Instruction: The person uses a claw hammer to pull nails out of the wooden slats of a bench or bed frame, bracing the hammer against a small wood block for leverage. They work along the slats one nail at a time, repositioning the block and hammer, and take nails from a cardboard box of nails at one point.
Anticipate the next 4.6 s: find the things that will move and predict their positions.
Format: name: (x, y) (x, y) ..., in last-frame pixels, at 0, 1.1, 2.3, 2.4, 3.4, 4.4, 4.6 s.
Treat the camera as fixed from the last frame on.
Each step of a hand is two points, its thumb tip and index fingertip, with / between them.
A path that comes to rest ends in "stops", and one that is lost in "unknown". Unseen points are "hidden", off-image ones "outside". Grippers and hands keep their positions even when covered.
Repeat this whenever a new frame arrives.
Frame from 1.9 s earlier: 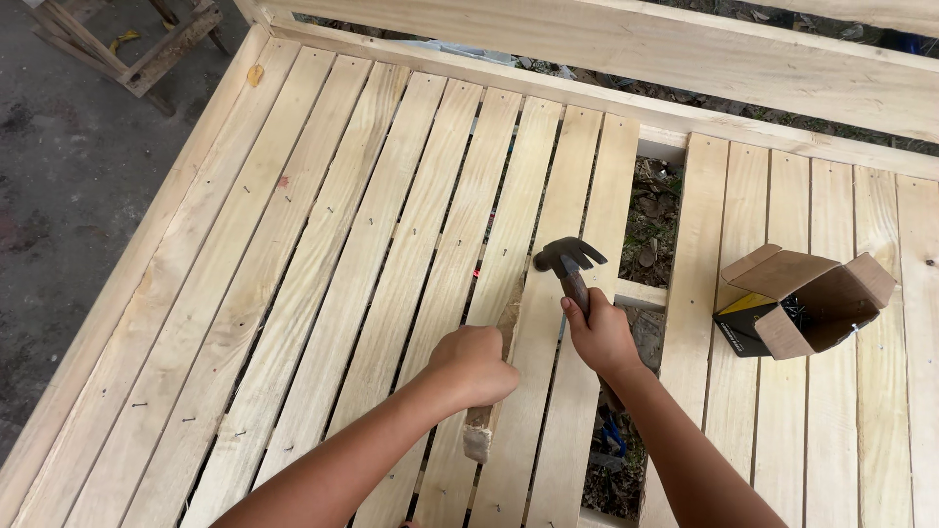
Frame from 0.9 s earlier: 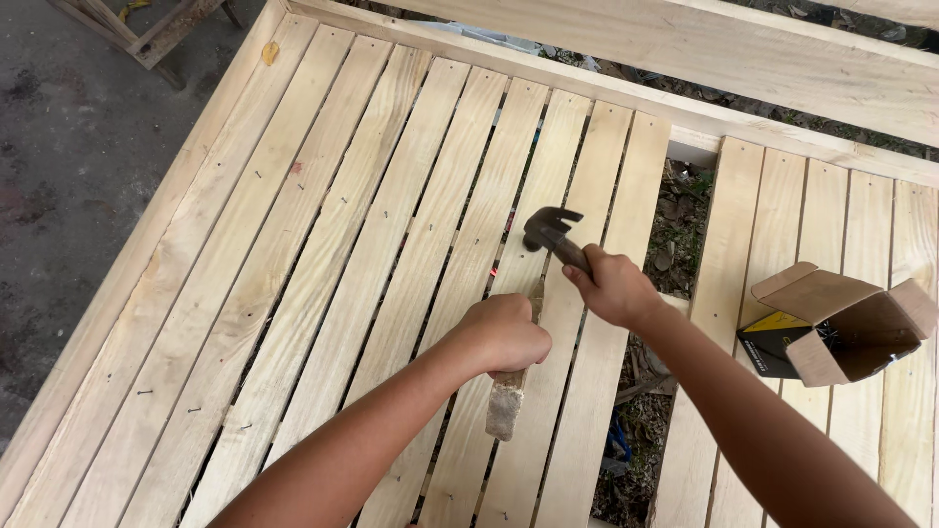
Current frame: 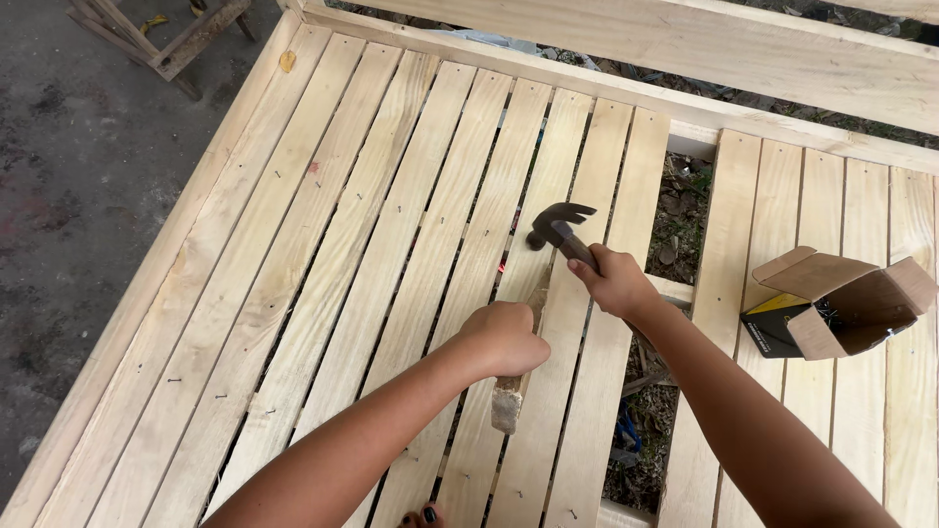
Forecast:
claw hammer with wooden handle: (581, 257) (608, 313) (571, 316) (569, 317) (563, 224) (508, 257) (521, 265)
small wood block: (516, 359) (411, 312) (438, 284) (438, 286) (378, 251) (362, 284) (352, 298)
left hand: (523, 352)/(514, 363) (405, 336)/(387, 301) (411, 332)/(406, 293) (412, 333)/(406, 294) (362, 294)/(344, 260) (341, 313)/(327, 281) (321, 322)/(312, 301)
right hand: (572, 265)/(592, 279) (597, 300)/(595, 320) (553, 314)/(558, 330) (554, 314)/(558, 330) (527, 237)/(541, 242) (494, 262)/(515, 272) (504, 267)/(523, 282)

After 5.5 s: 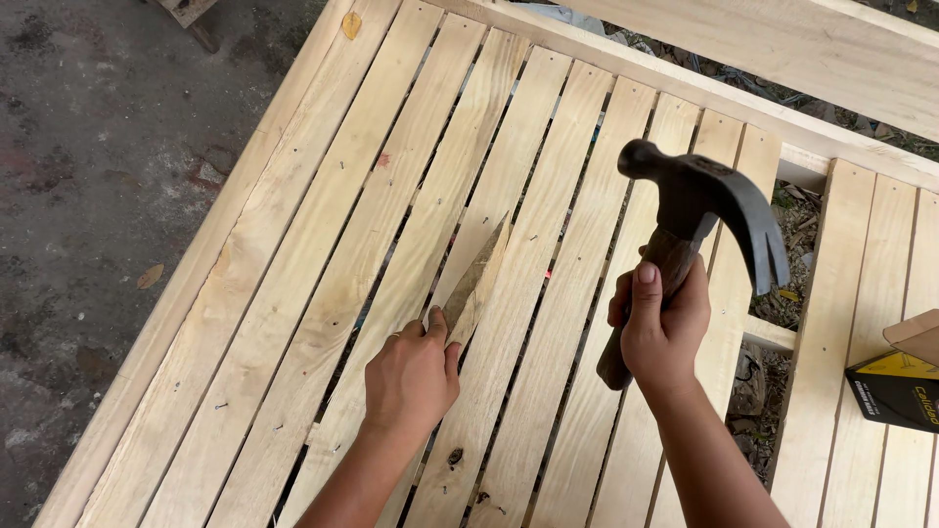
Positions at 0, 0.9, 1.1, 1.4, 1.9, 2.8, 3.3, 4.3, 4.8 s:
claw hammer with wooden handle: (668, 257) (593, 287) (576, 270) (560, 203) (641, 518) (570, 319) (592, 280) (571, 290) (536, 334)
small wood block: (468, 298) (434, 298) (434, 298) (434, 298) (434, 298) (447, 295) (425, 262) (410, 230) (393, 238)
left hand: (453, 348)/(436, 312) (261, 457)/(247, 415) (252, 460)/(241, 417) (254, 452)/(245, 412) (157, 454)/(192, 426) (418, 396)/(400, 305) (398, 354)/(368, 303) (396, 319)/(347, 266) (364, 291)/(338, 271)
right hand: (648, 264)/(644, 260) (569, 285)/(579, 294) (549, 275)/(565, 275) (533, 218)/(552, 212) (587, 495)/(604, 501) (551, 306)/(554, 329) (571, 277)/(574, 298) (547, 282)/(564, 300) (519, 333)/(537, 352)

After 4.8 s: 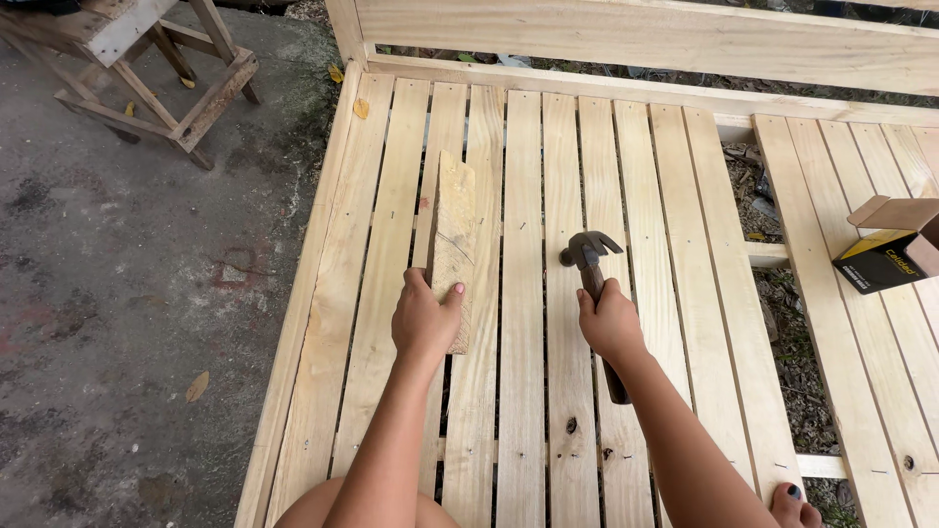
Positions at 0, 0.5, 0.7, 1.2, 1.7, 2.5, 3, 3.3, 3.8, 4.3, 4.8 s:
claw hammer with wooden handle: (594, 290) (595, 303) (593, 302) (608, 314) (600, 198) (545, 243) (683, 146) (560, 238) (550, 244) (547, 254) (548, 254)
small wood block: (452, 249) (463, 265) (478, 278) (490, 286) (496, 284) (495, 285) (495, 294) (492, 296) (491, 294) (493, 300) (445, 290)
left hand: (458, 286)/(426, 280) (467, 302)/(436, 283) (483, 310)/(454, 284) (489, 328)/(467, 283) (498, 341)/(472, 273) (505, 341)/(471, 283) (498, 343)/(469, 286) (498, 338)/(468, 285) (499, 335)/(469, 284) (488, 345)/(460, 286) (443, 332)/(421, 282)
right hand: (581, 294)/(599, 305) (581, 304)/(598, 317) (579, 304)/(596, 316) (591, 320)/(598, 332) (580, 222)/(586, 228) (545, 252)/(565, 260) (645, 180)/(648, 193) (549, 245)/(561, 262) (541, 257)/(557, 270) (542, 273)/(561, 278) (542, 273)/(561, 280)

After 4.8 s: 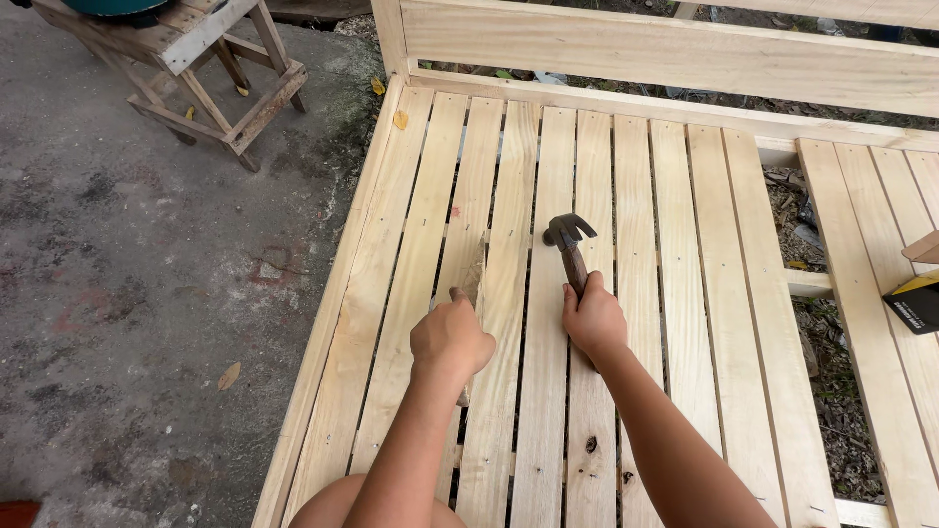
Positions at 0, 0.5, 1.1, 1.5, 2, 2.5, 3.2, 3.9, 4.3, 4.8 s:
claw hammer with wooden handle: (575, 268) (577, 245) (586, 184) (541, 235) (547, 265) (539, 261) (492, 208) (492, 201) (519, 192) (514, 232)
small wood block: (469, 298) (474, 296) (474, 294) (469, 294) (423, 296) (406, 295) (424, 280) (425, 279) (423, 279) (415, 285)
left hand: (466, 339)/(447, 288) (474, 340)/(450, 289) (472, 336)/(449, 292) (470, 339)/(447, 290) (424, 331)/(407, 279) (399, 332)/(395, 281) (415, 326)/(412, 291) (416, 324)/(414, 303) (412, 325)/(414, 311) (405, 324)/(409, 306)
right hand: (567, 287)/(587, 295) (567, 259)/(578, 270) (570, 219)/(584, 232) (534, 252)/(551, 263) (536, 274)/(554, 286) (525, 269)/(539, 285) (488, 224)/(507, 238) (477, 226)/(499, 234) (506, 208)/(524, 221) (504, 241)/(517, 256)

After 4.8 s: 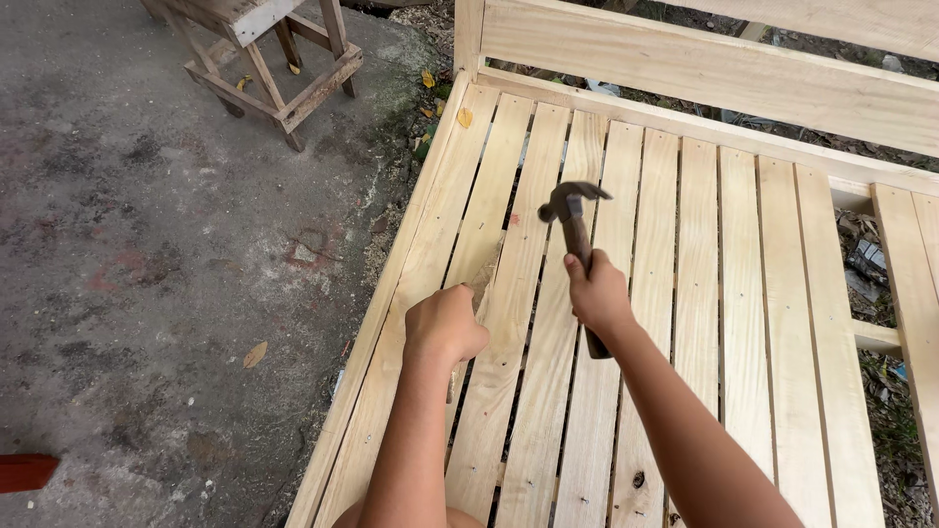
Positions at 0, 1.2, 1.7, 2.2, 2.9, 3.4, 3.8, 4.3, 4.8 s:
claw hammer with wooden handle: (580, 249) (553, 263) (554, 260) (555, 260) (552, 246) (481, 260) (498, 274) (493, 272) (491, 276)
small wood block: (477, 293) (481, 292) (443, 304) (433, 304) (428, 301) (432, 290) (436, 280) (436, 278) hidden
left hand: (463, 332)/(467, 313) (468, 335)/(464, 289) (436, 345)/(432, 282) (423, 350)/(424, 292) (420, 346)/(420, 305) (423, 329)/(423, 318) (426, 324)/(427, 317) stops
right hand: (569, 258)/(579, 274) (546, 282)/(568, 288) (549, 279)/(567, 286) (548, 279)/(568, 286) (543, 255)/(559, 267) (480, 270)/(498, 280) (492, 289)/(511, 300) (493, 280)/(513, 292) (484, 286)/(504, 296)

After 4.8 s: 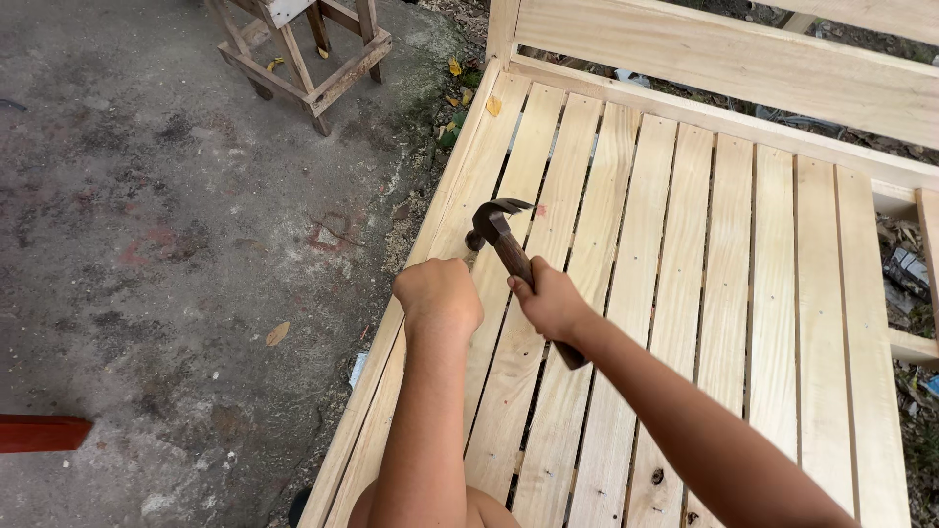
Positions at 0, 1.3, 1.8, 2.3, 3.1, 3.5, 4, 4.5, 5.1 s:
claw hammer with wooden handle: (516, 264) (576, 206) (542, 221) (540, 270) (606, 395) (602, 356) (604, 360) stops
small wood block: hidden (433, 319) (431, 320) (457, 275) (508, 392) (556, 331) (545, 319) stops
left hand: (453, 309)/(451, 305) (456, 314)/(458, 311) (454, 316)/(455, 313) (441, 319)/(444, 294) (530, 357)/(516, 350) (555, 382)/(541, 337) (528, 369)/(514, 337) (534, 372)/(517, 338) (536, 375)/(518, 343)
right hand: (509, 274)/(528, 285) (566, 218)/(576, 237) (537, 243)/(556, 249) (537, 297)/(555, 304) (584, 405)/(582, 406) (590, 357)/(581, 353) (578, 379)/(582, 370) (578, 382)/(582, 370) (582, 388)/(585, 383)

